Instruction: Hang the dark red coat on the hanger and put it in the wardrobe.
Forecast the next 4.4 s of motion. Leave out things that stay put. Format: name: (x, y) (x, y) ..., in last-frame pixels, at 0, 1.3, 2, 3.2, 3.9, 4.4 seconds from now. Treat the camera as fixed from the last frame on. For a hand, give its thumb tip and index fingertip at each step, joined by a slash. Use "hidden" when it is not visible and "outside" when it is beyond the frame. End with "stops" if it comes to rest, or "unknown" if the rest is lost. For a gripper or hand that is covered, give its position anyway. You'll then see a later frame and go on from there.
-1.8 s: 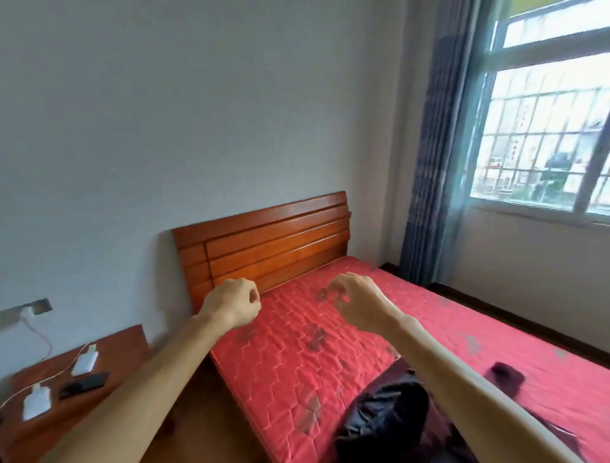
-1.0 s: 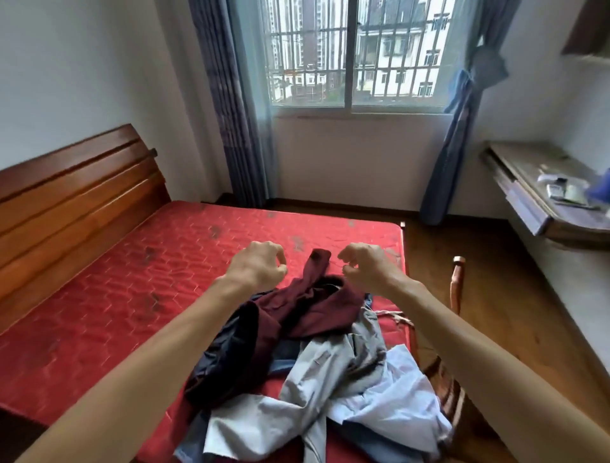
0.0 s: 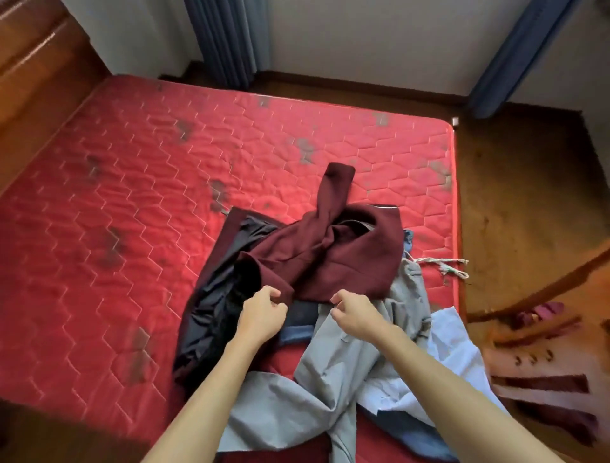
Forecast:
dark red zippered coat: (295, 263) (284, 252) (395, 103) (580, 145) (379, 134) (316, 153)
left hand: (280, 308)/(280, 297) (228, 185)/(237, 206) unknown
right hand: (334, 309)/(333, 303) (250, 172)/(240, 165) (359, 71)/(445, 54) unknown

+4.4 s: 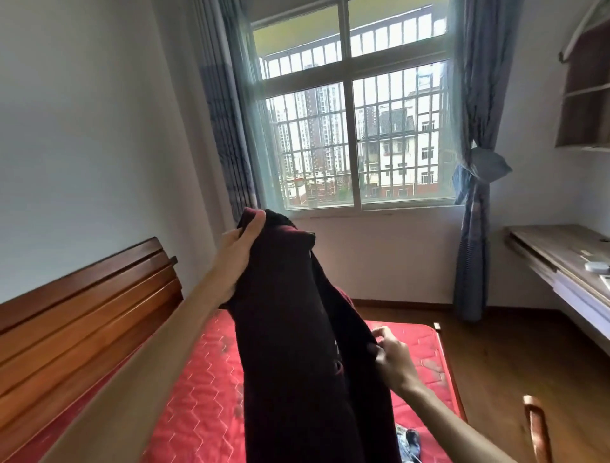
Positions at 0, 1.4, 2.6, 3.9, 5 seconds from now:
dark red zippered coat: (300, 353) (317, 334) outside hidden hidden
left hand: (267, 212)/(278, 233) (191, 251)/(185, 235) outside unknown
right hand: (373, 348)/(371, 341) (407, 243)/(436, 236) (50, 345)/(88, 344) unknown

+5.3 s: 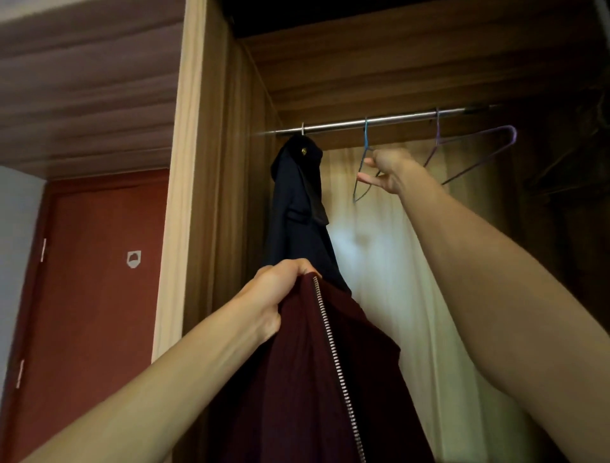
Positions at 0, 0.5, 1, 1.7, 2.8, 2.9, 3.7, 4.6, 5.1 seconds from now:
dark red zippered coat: (319, 382) (335, 407) outside hidden hidden hidden hidden hidden hidden
blue wire hanger: (365, 167) (376, 139) (409, 301) hidden hidden hidden hidden hidden hidden
left hand: (316, 286)/(322, 286) (331, 319)/(346, 309) (376, 457)/(384, 437) unknown
right hand: (373, 160)/(370, 155) (394, 150)/(391, 156) (505, 414)/(512, 446) unknown

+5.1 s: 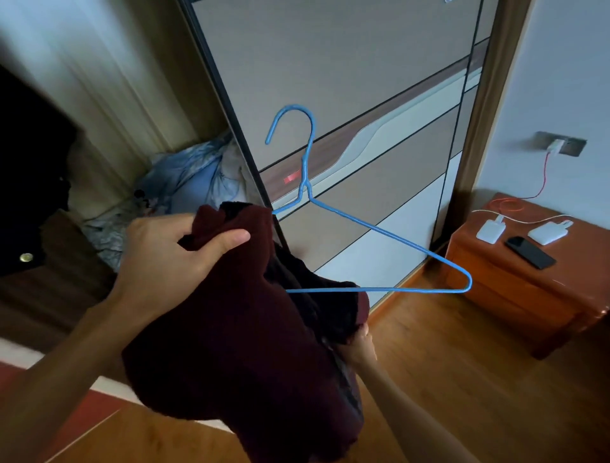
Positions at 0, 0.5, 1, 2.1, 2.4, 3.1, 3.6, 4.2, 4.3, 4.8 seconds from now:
dark red zippered coat: (253, 344) (224, 364) (232, 351) (152, 285) (133, 247) (76, 30) outside outside outside outside
blue wire hanger: (315, 239) (230, 266) (230, 256) (142, 190) (121, 136) outside outside outside outside outside
left hand: (247, 229)/(233, 237) (165, 278)/(134, 312) (167, 272)/(149, 303) (46, 218)/(53, 242) outside outside outside outside outside outside
right hand: (327, 340)/(357, 329) (330, 256)/(340, 262) (331, 233)/(337, 235) (250, 177)/(242, 145) (252, 144)/(246, 162) outside outside unknown

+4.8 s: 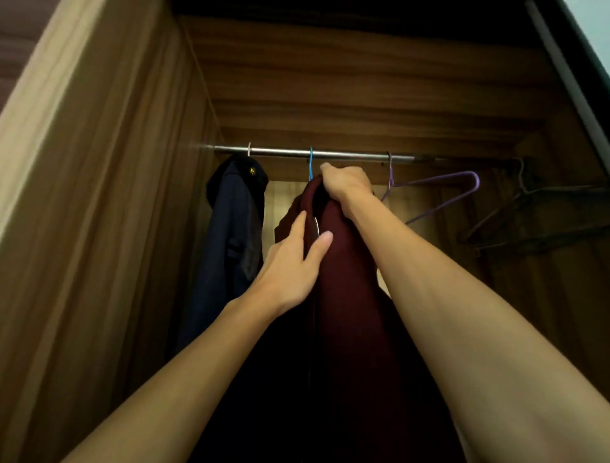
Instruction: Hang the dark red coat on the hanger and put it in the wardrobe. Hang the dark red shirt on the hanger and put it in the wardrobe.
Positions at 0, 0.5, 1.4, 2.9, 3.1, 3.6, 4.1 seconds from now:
dark red zippered coat: (334, 325) (363, 382) (417, 460) hidden hidden hidden hidden
left hand: (329, 229)/(306, 204) (351, 299)/(331, 253) outside unknown
right hand: (324, 160)/(333, 178) (362, 205)/(368, 237) unknown

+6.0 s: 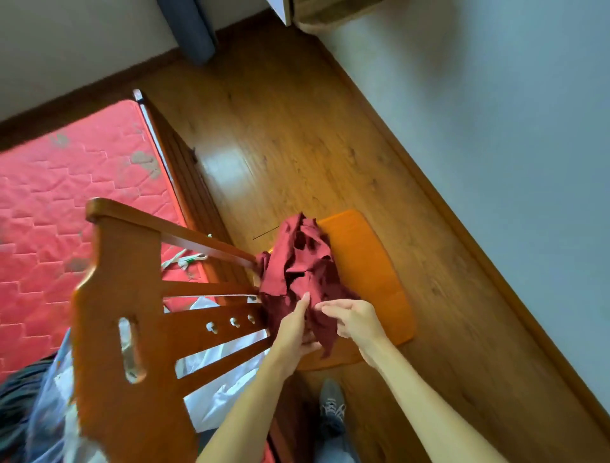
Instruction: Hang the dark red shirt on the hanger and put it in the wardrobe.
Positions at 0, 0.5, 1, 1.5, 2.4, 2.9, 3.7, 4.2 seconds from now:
dark red shirt: (303, 277) (262, 365) hidden hidden hidden hidden hidden hidden
left hand: (313, 295)/(326, 309) (235, 325)/(255, 322) unknown
right hand: (324, 308)/(316, 307) (318, 370)/(297, 354) unknown

